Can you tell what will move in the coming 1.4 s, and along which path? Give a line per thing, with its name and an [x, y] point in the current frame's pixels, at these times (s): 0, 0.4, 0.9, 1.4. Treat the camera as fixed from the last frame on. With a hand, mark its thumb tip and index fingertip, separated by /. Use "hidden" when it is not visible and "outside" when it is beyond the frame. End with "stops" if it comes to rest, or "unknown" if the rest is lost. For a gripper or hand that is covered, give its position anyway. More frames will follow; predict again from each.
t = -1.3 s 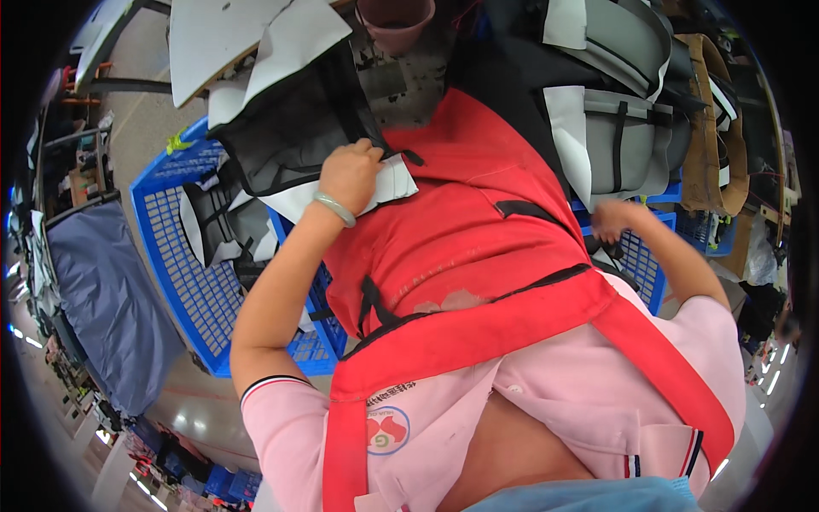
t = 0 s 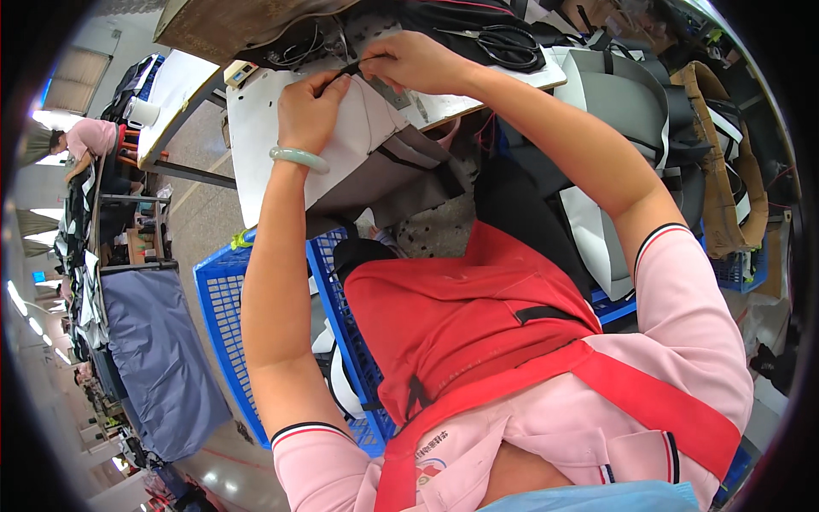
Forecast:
gray mesh fabric panel with white edges and black straps: [377, 160] [365, 153] [488, 141] [647, 357]
left hand: [345, 78]/[341, 78] [328, 73]/[322, 72] [334, 129]/[335, 88] [412, 247]/[416, 241]
right hand: [369, 68]/[371, 74] [375, 44]/[369, 22] [598, 149]/[593, 133] [649, 337]/[659, 336]

